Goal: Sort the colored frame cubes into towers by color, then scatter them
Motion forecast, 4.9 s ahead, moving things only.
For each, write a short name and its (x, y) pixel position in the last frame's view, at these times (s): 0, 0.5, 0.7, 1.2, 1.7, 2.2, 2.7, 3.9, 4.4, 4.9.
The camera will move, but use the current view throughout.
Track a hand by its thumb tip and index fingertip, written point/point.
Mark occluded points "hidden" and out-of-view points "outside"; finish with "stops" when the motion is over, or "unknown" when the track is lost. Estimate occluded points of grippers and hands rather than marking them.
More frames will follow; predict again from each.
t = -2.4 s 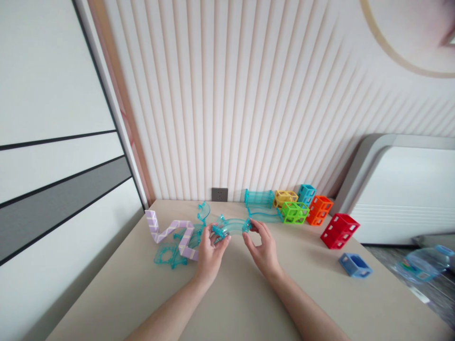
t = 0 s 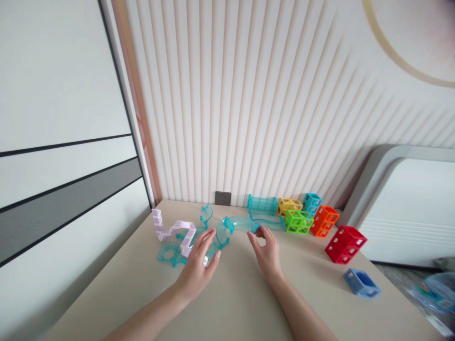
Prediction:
teal curved tube half: (241, 224) (241, 223) (241, 223) (240, 224) (239, 225) (252, 219) (252, 218) (236, 230) stops
teal curved tube half: (206, 216) (206, 216) (206, 216) (207, 212) (212, 203) (226, 203) (228, 242) (227, 234) stops
left hand: (216, 251)/(217, 232) (188, 282)/(202, 281) (195, 250)/(201, 251) (212, 222)/(210, 216) (208, 215)/(214, 208) (217, 198)/(219, 210) (213, 231)/(220, 242) (212, 232)/(223, 230) (211, 232)/(223, 227) (215, 234)/(216, 226)
right hand: (249, 231)/(253, 232) (249, 230)/(254, 231) (248, 231)/(253, 231) (248, 231)/(251, 231) (248, 232)/(251, 229) (259, 226)/(261, 226) (259, 227)/(263, 226) (242, 241)/(247, 231) (239, 243)/(244, 232) (241, 239)/(246, 232)

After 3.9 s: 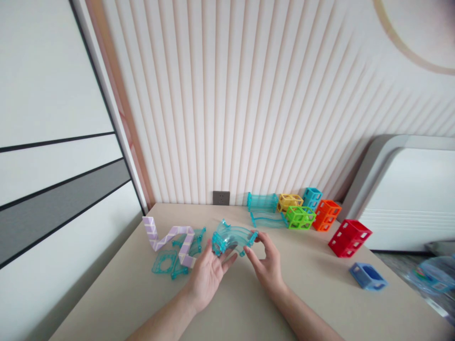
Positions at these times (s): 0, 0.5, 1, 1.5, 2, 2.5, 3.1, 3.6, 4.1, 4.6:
left hand: (213, 237)/(225, 234) (213, 238)/(224, 231) (217, 240)/(217, 230) (220, 242)/(221, 240) (218, 242)/(219, 236) (214, 239)/(217, 234) stops

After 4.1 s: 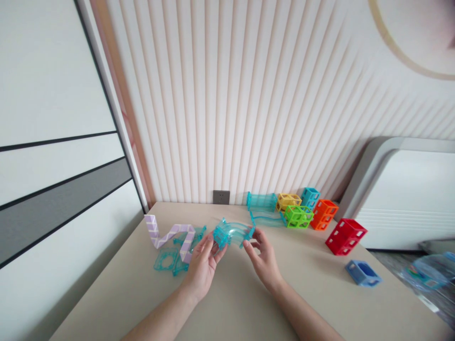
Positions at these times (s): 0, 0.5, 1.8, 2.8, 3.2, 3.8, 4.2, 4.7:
teal curved tube half: (235, 229) (235, 230) (236, 231) (237, 229) (236, 230) (262, 234) (275, 232) (273, 233)
teal curved tube half: (232, 234) (232, 234) (233, 235) (235, 234) (234, 235) (261, 238) (274, 236) (272, 237)
left hand: (214, 236)/(215, 232) (214, 235)/(216, 232) (216, 237)/(217, 230) (216, 237)/(216, 234) (217, 238)/(216, 235) (245, 236)/(243, 238) (266, 232)/(261, 236) (261, 234)/(259, 235)
right hand: (244, 239)/(246, 230) (245, 239)/(247, 228) (243, 239)/(248, 230) (246, 237)/(250, 228) (245, 238)/(247, 230) (272, 242)/(272, 232) (286, 239)/(284, 232) (283, 238)/(283, 231)

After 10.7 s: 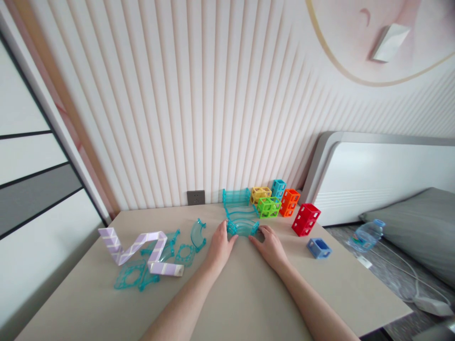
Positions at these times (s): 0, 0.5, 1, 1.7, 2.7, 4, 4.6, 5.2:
purple and white snake puzzle: (142, 242) (142, 242) (142, 242) (140, 243) (147, 213) (153, 212) stops
teal curved tube half: (167, 245) (167, 245) (167, 245) (167, 245) (167, 245) (162, 243) (161, 231) (163, 228)
teal curved tube half: (147, 276) (147, 276) (147, 276) (147, 276) (147, 276) (147, 276) (151, 263) (163, 260)
left hand: (233, 234)/(230, 220) (230, 238)/(231, 221) (165, 241)/(171, 234) (161, 252)/(159, 235) (161, 215)/(164, 201) (152, 253)/(153, 249) (147, 242)/(156, 226) (155, 236)/(155, 228)
right hand: (251, 236)/(253, 230) (255, 235)/(258, 229) (215, 253)/(207, 244) (207, 250)/(208, 248) (210, 252)/(208, 239) stops

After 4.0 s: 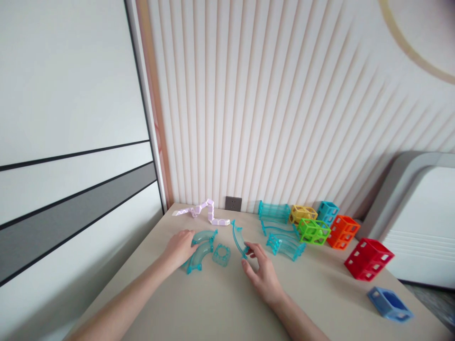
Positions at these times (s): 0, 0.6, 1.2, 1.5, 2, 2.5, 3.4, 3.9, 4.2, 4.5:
teal curved tube half: (237, 240) (238, 239) (237, 240) (238, 240) (251, 232) (244, 242) (239, 245) stops
teal curved tube half: (203, 238) (204, 227) (205, 225) (204, 227) (223, 229) (229, 240) (229, 240) (230, 239) (233, 240) (235, 241)
teal curved tube half: (197, 258) (198, 251) (205, 252) (210, 255) (213, 262) hidden hidden hidden hidden hidden
left hand: (195, 244)/(196, 241) (193, 232)/(200, 221) (199, 229)/(199, 222) (198, 230)/(198, 225) (217, 234)/(217, 228) (227, 252)/(223, 236) (226, 254)/(222, 238) (225, 253)/(221, 238) (228, 255)/(223, 240) (229, 255)/(224, 239)
right hand: (245, 259)/(243, 244) (246, 259)/(243, 244) (245, 260)/(242, 245) (245, 260)/(242, 245) (268, 248)/(253, 244) (260, 247)/(247, 252) (254, 246)/(241, 259) (244, 260)/(247, 236) (240, 259)/(245, 238) (242, 258)/(246, 241)

